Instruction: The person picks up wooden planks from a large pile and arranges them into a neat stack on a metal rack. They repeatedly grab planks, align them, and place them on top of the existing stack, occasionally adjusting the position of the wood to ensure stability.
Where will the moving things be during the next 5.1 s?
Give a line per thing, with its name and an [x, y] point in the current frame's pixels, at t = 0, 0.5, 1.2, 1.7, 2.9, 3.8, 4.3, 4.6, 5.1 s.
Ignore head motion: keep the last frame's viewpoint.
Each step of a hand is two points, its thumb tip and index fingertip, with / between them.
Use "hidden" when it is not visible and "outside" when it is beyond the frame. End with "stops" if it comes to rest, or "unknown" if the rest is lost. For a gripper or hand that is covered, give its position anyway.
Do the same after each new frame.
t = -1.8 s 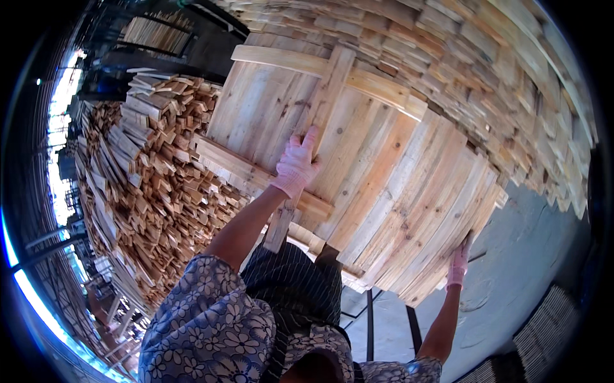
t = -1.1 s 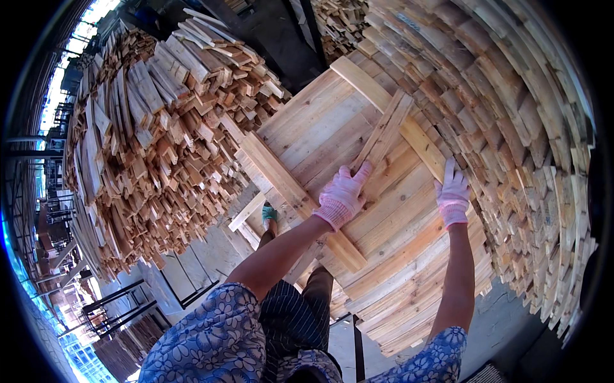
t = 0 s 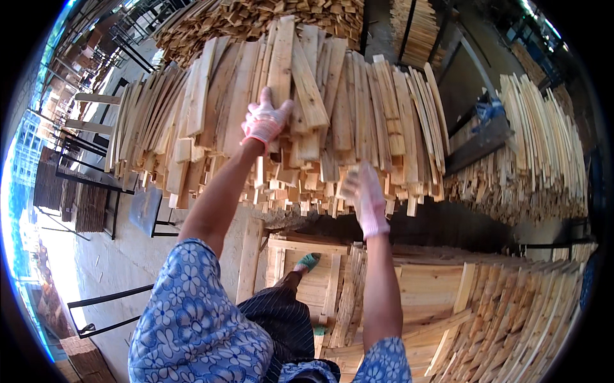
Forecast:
bundle of wooden planks: [293, 81] [288, 106] [302, 150] [305, 179] [403, 298] [418, 312] [418, 312] [418, 312] [410, 321]
pair of wooden planks: hidden hidden hidden hidden [386, 380] [368, 366] [365, 375] [369, 368] hidden
left hand: [292, 103]/[264, 90] [293, 156]/[264, 133] [293, 216]/[268, 202] [297, 204]/[270, 171] [379, 307]/[390, 274] [356, 367]/[366, 352] outside/[364, 366] [336, 379]/[354, 369] [390, 332]/[407, 312]
right hand: [363, 169]/[362, 164] [309, 160]/[331, 158] [339, 200]/[332, 189] [333, 192]/[327, 183] [363, 382]/outside outside outside outside outside

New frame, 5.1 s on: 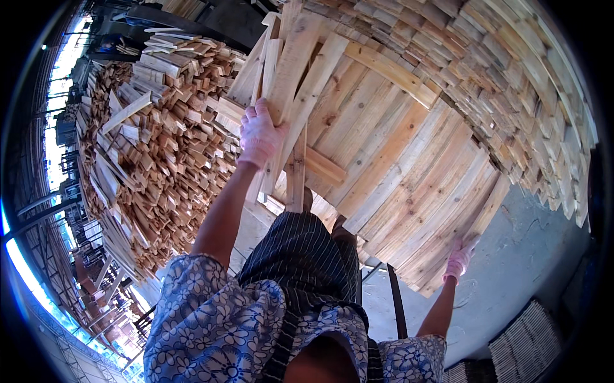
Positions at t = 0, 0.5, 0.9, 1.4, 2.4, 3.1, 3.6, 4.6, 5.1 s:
bundle of wooden planks: [283, 101] [286, 91] [267, 93] [270, 103] [270, 103] [270, 103] [270, 103] [270, 113] [271, 92]
light wooden plank: [475, 230] [459, 230] [459, 230] [459, 230] [459, 230] [459, 230] [459, 230] [459, 230] hidden
small bunch of wooden slats: hidden hidden [405, 135] [408, 163] [446, 141] [451, 147] stops
small bunch of wooden slats: hidden hidden [388, 129] [379, 161] [319, 224] [358, 248] [374, 259] [393, 223] [388, 225]
pale grey plank: hidden hidden [366, 158] [350, 148] [321, 130] stops
narrow bunch of tan planks: hidden hidden hidden hidden hidden hidden hidden [285, 101] [305, 93]
left hand: [290, 129]/[262, 103] [291, 130]/[265, 104] [292, 127]/[267, 102] [386, 179]/[365, 163] [335, 253]/[336, 238] [364, 251]/[367, 248] [384, 263]/[387, 263] [257, 129]/[234, 116] [265, 111]/[259, 108]
right hand: [459, 239]/[479, 238] [303, 117]/[327, 106] [375, 182]/[419, 178] [388, 188]/[409, 179] [457, 158]/[458, 138] [463, 168]/[469, 143] [463, 237]/[474, 228] [414, 246]/[407, 230] [279, 100]/[318, 84]

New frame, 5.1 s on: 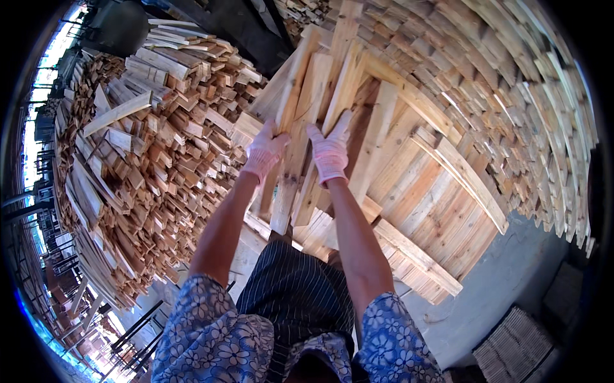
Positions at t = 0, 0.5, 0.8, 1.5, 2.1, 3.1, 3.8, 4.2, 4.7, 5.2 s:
bundle of wooden planks: [297, 115] [291, 127] [257, 93] [275, 94] [267, 101] [270, 93] stops
pale grey plank: [374, 139] [374, 139] [374, 139] [378, 143] [303, 121] hidden hidden hidden [303, 95] [303, 95]
narrow bunch of tan planks: [336, 120] [337, 103] [329, 111] [328, 128] hidden hidden hidden hidden hidden hidden
bundle of long wooden planks: hidden hidden hidden hidden [117, 126] [128, 123] [140, 153] [159, 152] [398, 186] [420, 201]
tan wooden plank: hidden hidden hidden hidden hidden hidden [148, 172] [158, 181] [374, 178] [355, 138]
left hand: [288, 136]/[278, 130] [296, 171]/[278, 141] [263, 125]/[251, 98] [270, 97]/[264, 82] [251, 91]/[248, 76] [129, 124]/[117, 130] [155, 176]/[152, 185] [155, 190]/[168, 183] [384, 184]/[373, 161] [357, 148]/[345, 127]
right hand: [309, 125]/[349, 112] [322, 100]/[362, 82] [313, 116]/[348, 92] [359, 145]/[392, 137] [314, 96]/[335, 88] [140, 122]/[158, 106] [162, 161]/[168, 148] [167, 156]/[188, 138] [402, 199]/[416, 201] [417, 229]/[432, 237]

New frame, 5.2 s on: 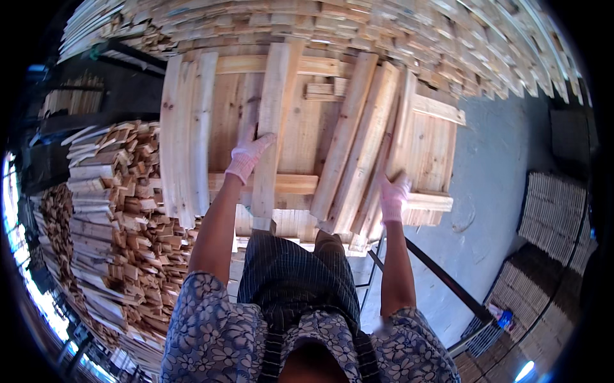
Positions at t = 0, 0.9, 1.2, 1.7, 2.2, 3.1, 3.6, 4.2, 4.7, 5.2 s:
bundle of wooden planks: [179, 134] [179, 134] [194, 128] [195, 130] [179, 136] [179, 136] [179, 136] [178, 141] [181, 147] [191, 135]
bundle of long wooden planks: [365, 148] [350, 142] [349, 143] [349, 143] [362, 148] [337, 146] [323, 149] [290, 145] [297, 130] [264, 135]
tan wooden plank: [273, 129] [294, 131] [295, 132] [307, 127] [313, 129] [264, 135] stops
left hand: [276, 138]/[260, 125] [206, 129]/[188, 113] [186, 125]/[182, 126] [189, 130]/[183, 126] [327, 147]/[299, 118] [313, 147]/[299, 133] [208, 146]/[194, 133] [178, 146]/[177, 148] [175, 153]/[170, 149] [262, 215]/[256, 208]
right hand: [377, 175]/[398, 173] [308, 162]/[323, 140] [283, 122]/[301, 105] [219, 131]/[230, 111] [362, 153]/[385, 152] [325, 154]/[354, 136] [321, 143]/[346, 121] [290, 125]/[315, 104] [308, 93]/[315, 80] [256, 77]/[255, 57]

